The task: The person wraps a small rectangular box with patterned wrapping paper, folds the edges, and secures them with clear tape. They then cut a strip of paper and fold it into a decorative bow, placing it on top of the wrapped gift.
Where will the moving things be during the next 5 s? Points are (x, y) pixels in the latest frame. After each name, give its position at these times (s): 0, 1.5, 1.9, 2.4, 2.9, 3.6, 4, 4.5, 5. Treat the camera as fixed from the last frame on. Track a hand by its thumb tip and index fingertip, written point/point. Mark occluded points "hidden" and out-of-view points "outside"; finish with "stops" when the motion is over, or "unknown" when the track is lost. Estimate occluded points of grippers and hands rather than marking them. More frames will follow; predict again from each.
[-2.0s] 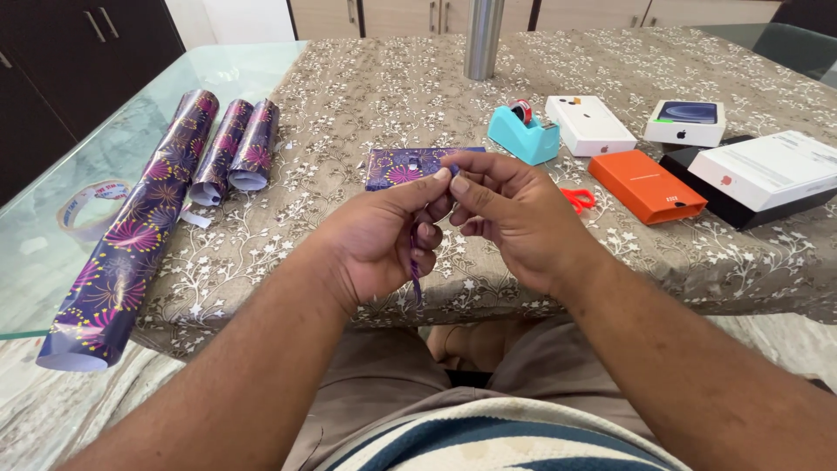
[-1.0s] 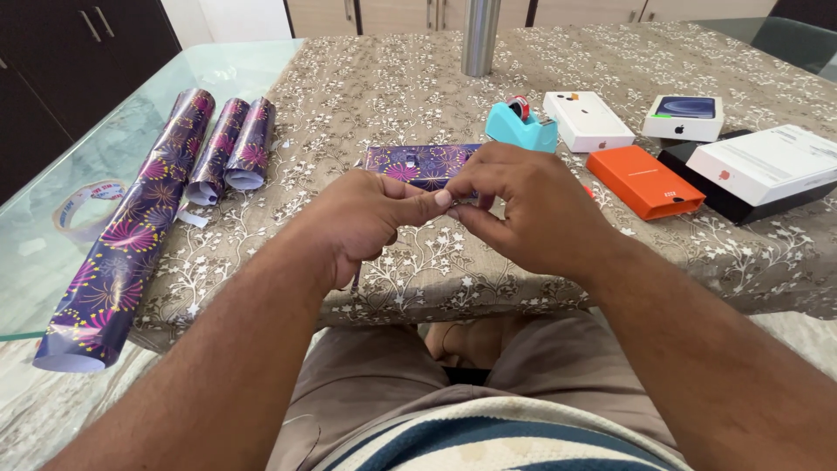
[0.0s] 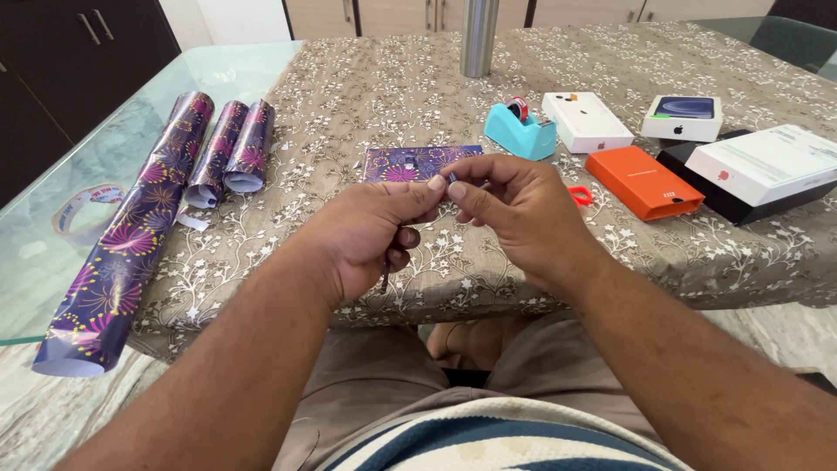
purple wrapping paper strip: (447, 182) (450, 188) (449, 186) (459, 204) (451, 194) (452, 206) (445, 191) (444, 198) (444, 203)
left hand: (437, 179)/(440, 203) (444, 193)/(446, 207) (440, 192)/(449, 205) (453, 205)/(451, 222) (440, 195)/(447, 205) (444, 203)/(447, 225) (435, 193)/(443, 203) (436, 196)/(442, 216) (433, 203)/(432, 218)
right hand: (454, 191)/(444, 178) (456, 205)/(449, 181) (459, 192)/(445, 183) (454, 212)/(447, 201) (457, 202)/(441, 187) (452, 218)/(450, 200) (454, 200)/(438, 180) (450, 210)/(447, 198) (445, 215)/(443, 199)

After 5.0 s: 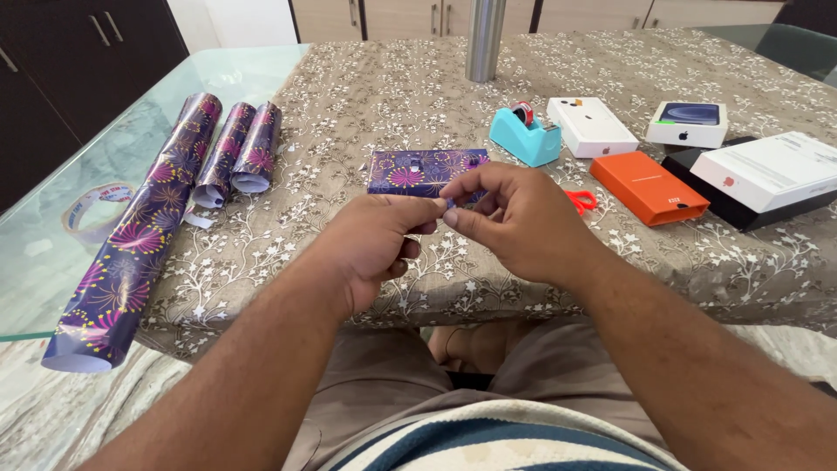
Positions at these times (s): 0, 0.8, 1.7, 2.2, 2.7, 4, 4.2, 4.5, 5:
purple wrapping paper strip: (449, 205) (447, 201) (451, 181) (450, 203) (450, 187) (448, 196) (448, 199) (452, 213) (444, 201)
left hand: (437, 205)/(437, 220) (439, 194)/(438, 217) (437, 181)/(435, 207) (447, 197)/(437, 226) (440, 186)/(441, 206) (435, 198)/(432, 216) (435, 202)/(433, 219) (443, 208)/(442, 226) (436, 203)/(428, 225)
right hand: (449, 217)/(447, 202) (455, 213)/(455, 196) (461, 190)/(450, 181) (454, 218)/(455, 201) (453, 202)/(444, 186) (451, 205)/(441, 194) (450, 214)/(449, 203) (451, 222)/(451, 206) (443, 216)/(441, 206)

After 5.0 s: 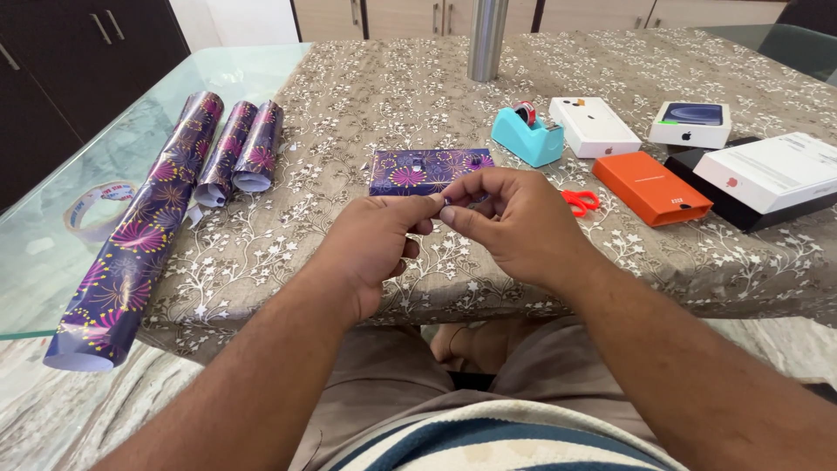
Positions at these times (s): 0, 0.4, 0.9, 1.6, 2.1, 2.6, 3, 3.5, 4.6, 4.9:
left hand: (436, 202)/(429, 224) (436, 203)/(428, 223) (436, 204)/(434, 223) (444, 210)/(441, 225) (446, 200)/(449, 203) (438, 200)/(441, 209) (447, 211)/(442, 221) (442, 199)/(448, 207) (440, 202)/(454, 207) (431, 198)/(440, 207)
right hand: (444, 215)/(442, 205) (447, 215)/(446, 208) (451, 212)/(445, 206) (457, 213)/(450, 215) (462, 201)/(455, 202) (453, 207)/(444, 208) (455, 207)/(451, 213) (457, 200)/(452, 204) (461, 201)/(454, 207) (492, 189)/(492, 185)

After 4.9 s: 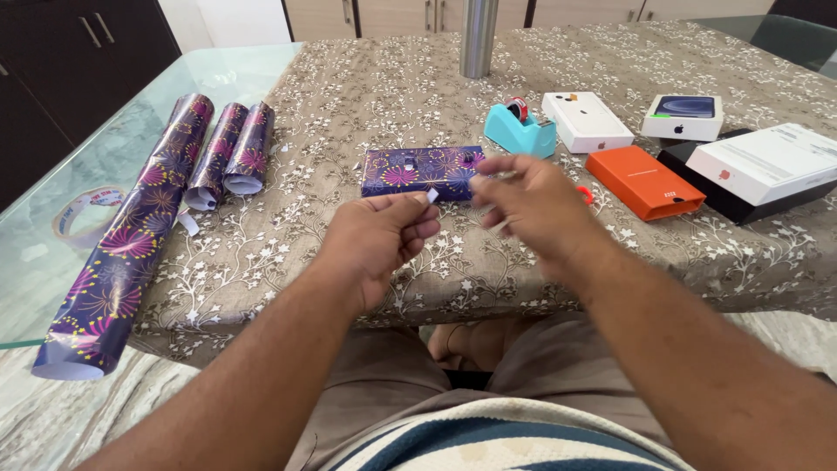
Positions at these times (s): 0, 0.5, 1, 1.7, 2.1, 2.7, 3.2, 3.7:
purple wrapping paper strip: (432, 196) (417, 167) (405, 164) (416, 170) (424, 174) (431, 179) (433, 178) (426, 185)
small red-handled scissors: (583, 195) (559, 198) (557, 194) (474, 195) (435, 219) (433, 226) (434, 225) (463, 226)
left hand: (421, 196)/(430, 205) (407, 172)/(416, 173) (398, 171)/(408, 168) (407, 174)/(413, 174) (415, 177)/(419, 177) (420, 181)/(427, 187) (423, 181)/(429, 185) (420, 186)/(426, 191)
right hand: (482, 186)/(483, 181) (565, 204)/(570, 195) (586, 206)/(587, 201) (490, 204)/(488, 191) (427, 228)/(432, 236) (417, 247)/(425, 243) (422, 246)/(422, 239) (464, 244)/(468, 237)

